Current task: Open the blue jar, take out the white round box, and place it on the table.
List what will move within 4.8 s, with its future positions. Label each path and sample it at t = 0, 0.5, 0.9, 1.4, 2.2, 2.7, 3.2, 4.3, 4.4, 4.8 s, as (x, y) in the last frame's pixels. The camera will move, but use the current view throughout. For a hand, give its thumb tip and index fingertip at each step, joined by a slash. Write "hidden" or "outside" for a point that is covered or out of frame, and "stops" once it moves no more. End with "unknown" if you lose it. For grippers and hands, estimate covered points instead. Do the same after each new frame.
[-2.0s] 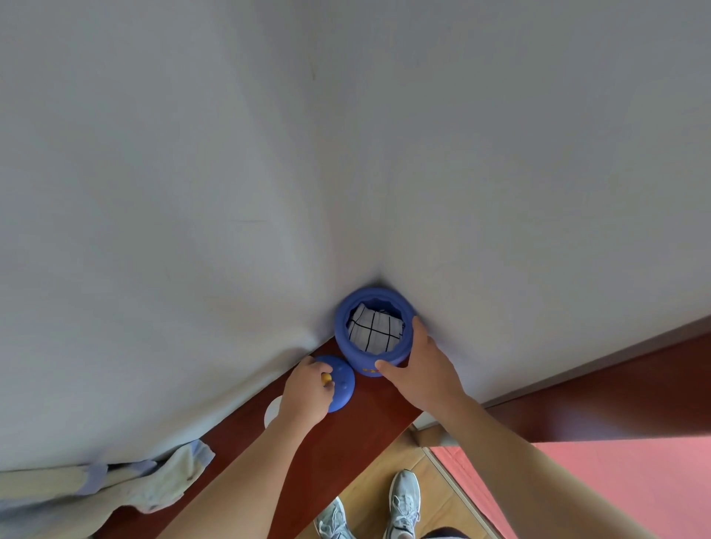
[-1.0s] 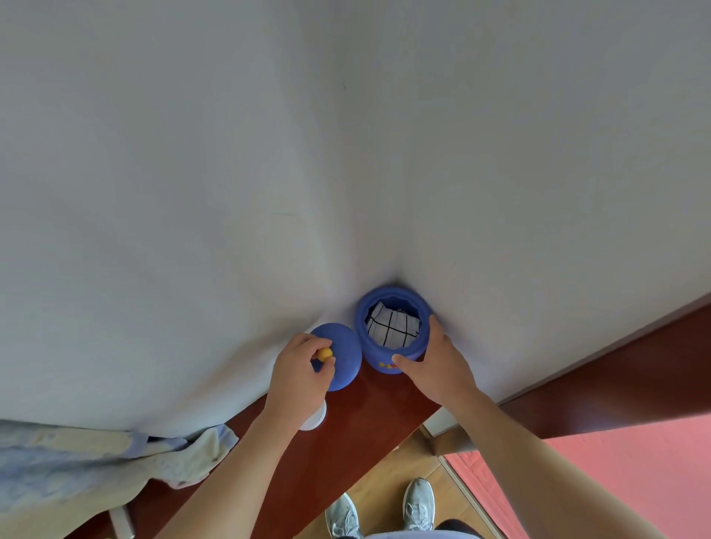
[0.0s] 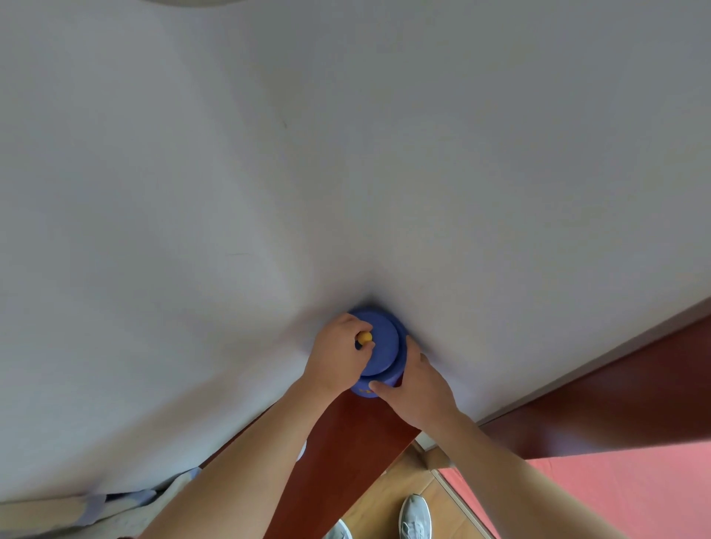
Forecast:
left hand: (365, 342)/(367, 337) (372, 341)/(374, 337) (371, 341)/(370, 340) (371, 340)/(372, 340) (370, 340)/(366, 316) (354, 352)/(342, 323) (334, 375)/(312, 345) (236, 531)/(226, 499) outside/(221, 516) outside
right hand: (371, 381)/(401, 330) (371, 380)/(404, 330) (371, 379)/(405, 328) (371, 379)/(404, 329) (371, 380)/(403, 331) (367, 382)/(396, 334) (374, 385)/(400, 332) (371, 491)/(375, 437) (375, 503)/(380, 454) outside/(403, 522)

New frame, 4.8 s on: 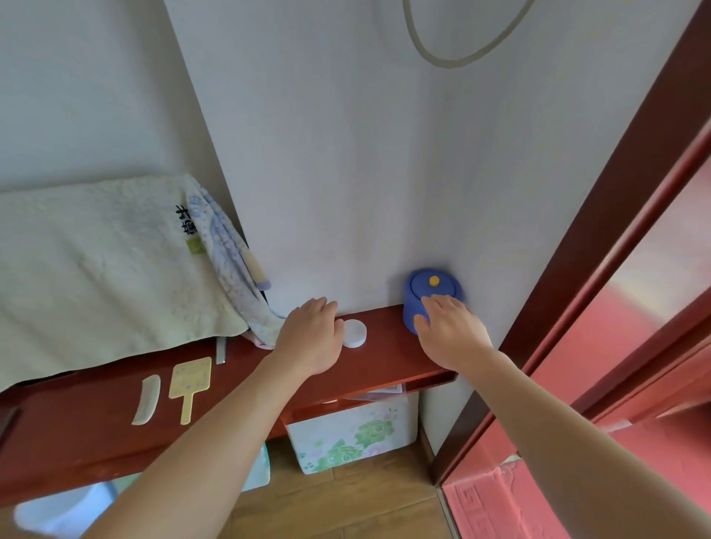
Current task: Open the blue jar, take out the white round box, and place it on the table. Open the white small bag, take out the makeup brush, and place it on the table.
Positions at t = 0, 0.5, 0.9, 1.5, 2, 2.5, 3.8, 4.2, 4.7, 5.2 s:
left hand: (334, 318)/(329, 312) (306, 353)/(302, 343) (185, 413)/(184, 412) outside outside unknown
right hand: (423, 313)/(428, 317) (400, 329)/(403, 330) (301, 364)/(308, 353) (74, 476)/(96, 448) outside outside outside outside outside outside

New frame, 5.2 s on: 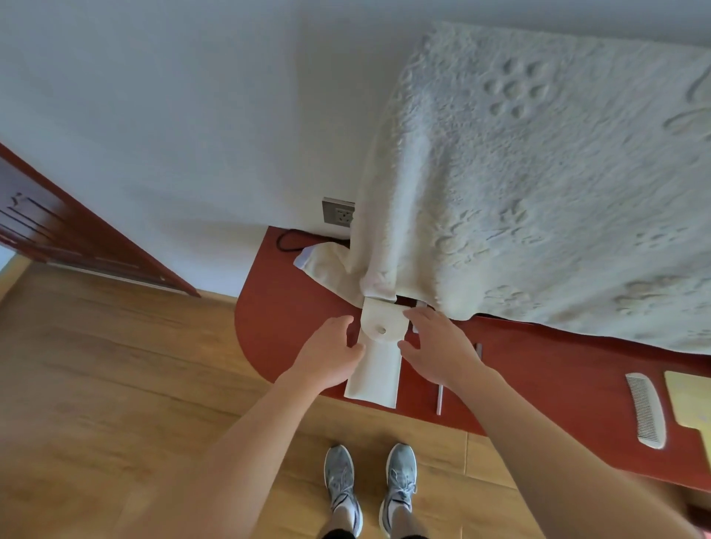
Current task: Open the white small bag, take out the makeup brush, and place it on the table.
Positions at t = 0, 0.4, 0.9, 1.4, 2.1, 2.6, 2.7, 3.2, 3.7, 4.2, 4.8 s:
white snap-flap brush pouch: (378, 353) (378, 353) (379, 352) (377, 349) (379, 357) (385, 350) (385, 348) (381, 346) (377, 342) (386, 340) (384, 350)
makeup brushes in clear sleeves: hidden hidden hidden hidden hidden hidden hidden (399, 284) (400, 281) (409, 285) (406, 298)
left hand: (362, 340)/(351, 312) (377, 354)/(354, 322) (379, 357)/(368, 342) (377, 360)/(370, 334) (380, 367)/(374, 330) (387, 366)/(382, 319) (387, 363)/(383, 313) (379, 364)/(374, 309) (376, 363)/(367, 304) (385, 368)/(376, 308) (378, 381)/(373, 317)
right hand: (401, 337)/(403, 306) (388, 343)/(390, 311) (391, 343)/(392, 311) (387, 337)/(390, 308) (395, 327)/(395, 317) (408, 316)/(399, 306) (405, 310)/(399, 299) (414, 272)/(412, 277) (424, 247)/(431, 224) (424, 264)/(425, 245) (408, 285)/(410, 278)

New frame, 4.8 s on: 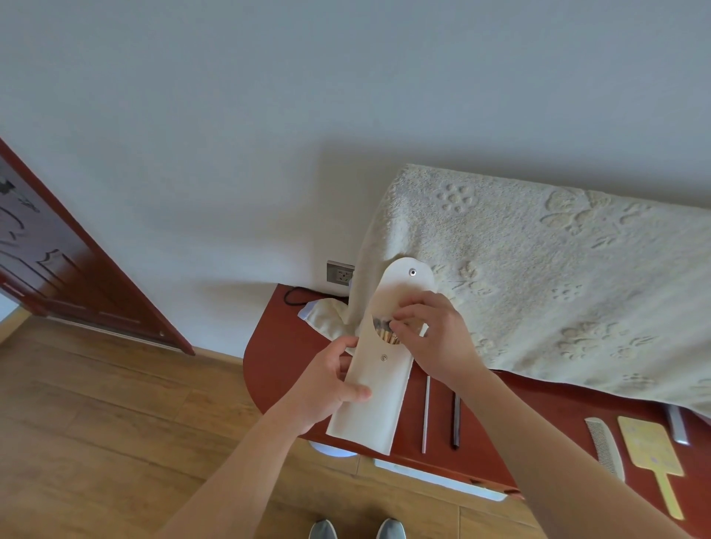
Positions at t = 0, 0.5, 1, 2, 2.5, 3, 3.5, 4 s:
white snap-flap brush pouch: (377, 376) (377, 385) (374, 392) (367, 398) (363, 394) (353, 382) (347, 375) (354, 362)
makeup brushes in clear sleeves: (393, 333) (401, 337) (401, 339) (408, 333) (410, 327) (407, 330) (404, 344) (401, 360)
left hand: (371, 398)/(368, 349) (371, 410)/(371, 360) (369, 416)/(371, 367) (356, 422)/(363, 377) (353, 418)/(360, 375) (343, 404)/(350, 362) (339, 395)/(344, 354) (353, 379)/(350, 336)
right hand: (395, 323)/(396, 318) (408, 314)/(410, 317) (406, 312)/(411, 317) (440, 280)/(429, 291) (450, 275)/(441, 288) (447, 277)/(434, 287) (433, 284)/(429, 299) (421, 293)/(421, 309)

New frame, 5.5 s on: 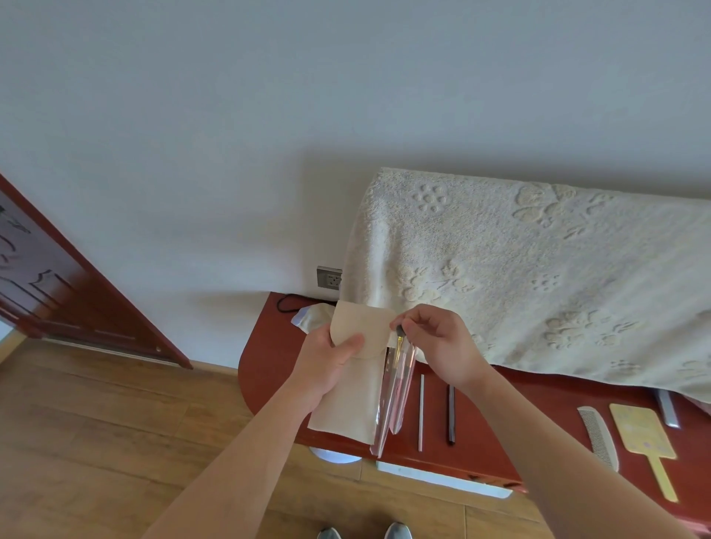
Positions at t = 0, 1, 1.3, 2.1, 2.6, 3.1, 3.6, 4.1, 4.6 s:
white snap-flap brush pouch: (352, 372) (366, 374) (378, 374) (372, 387) stops
makeup brushes in clear sleeves: (393, 389) (420, 397) (427, 400) (471, 422) (473, 430) (471, 435) stops
left hand: (364, 335)/(363, 327) (369, 348)/(375, 332) (383, 348)/(383, 330) (377, 367)/(374, 355) (377, 371)/(372, 360) (377, 373)/(375, 366) (376, 374)/(369, 362) (376, 374)/(365, 359) (380, 372)/(363, 352)
right hand: (405, 321)/(395, 330) (427, 332)/(423, 345) (436, 336)/(435, 350) (476, 364)/(480, 380) (473, 373)/(473, 388) (470, 375)/(473, 385) (470, 377)/(474, 383) (470, 377)/(474, 374) (470, 374)/(474, 366)

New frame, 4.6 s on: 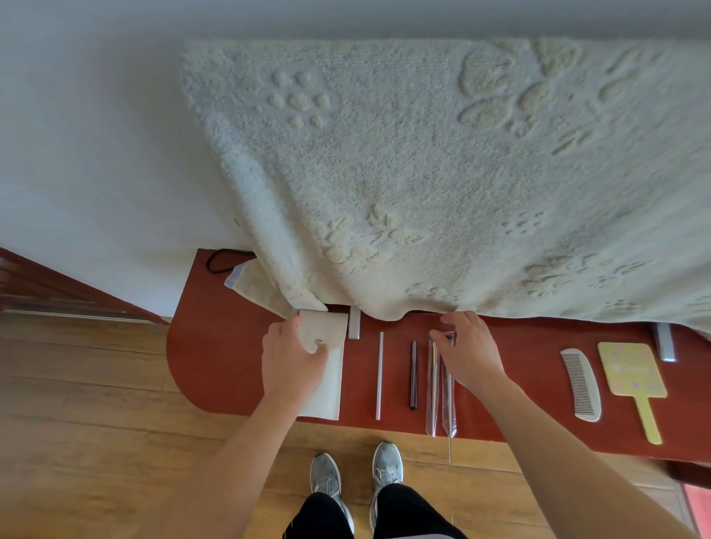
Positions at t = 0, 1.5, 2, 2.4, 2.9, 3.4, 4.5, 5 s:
thin silver makeup pencil: (380, 376) (388, 368) (352, 394) (333, 411) (333, 398) (318, 406) (301, 394) (304, 399)
small silver pencil cap: hidden (403, 321) (371, 335) (352, 350) (351, 340) (393, 293) (352, 394) (351, 394)
left hand: (325, 341)/(303, 318) (386, 364)/(388, 366) (353, 388)/(357, 394) (340, 409)/(339, 402) (337, 395)/(340, 385) (317, 402)/(327, 407) (301, 390)/(307, 384) (305, 395)/(306, 387)
right hand: (435, 330)/(440, 318) (430, 325)/(434, 308) (365, 339)/(362, 328) (346, 358)/(345, 344) (347, 344)/(348, 336) (385, 303)/(386, 296) (347, 396)/(351, 386) (346, 397)/(353, 386)

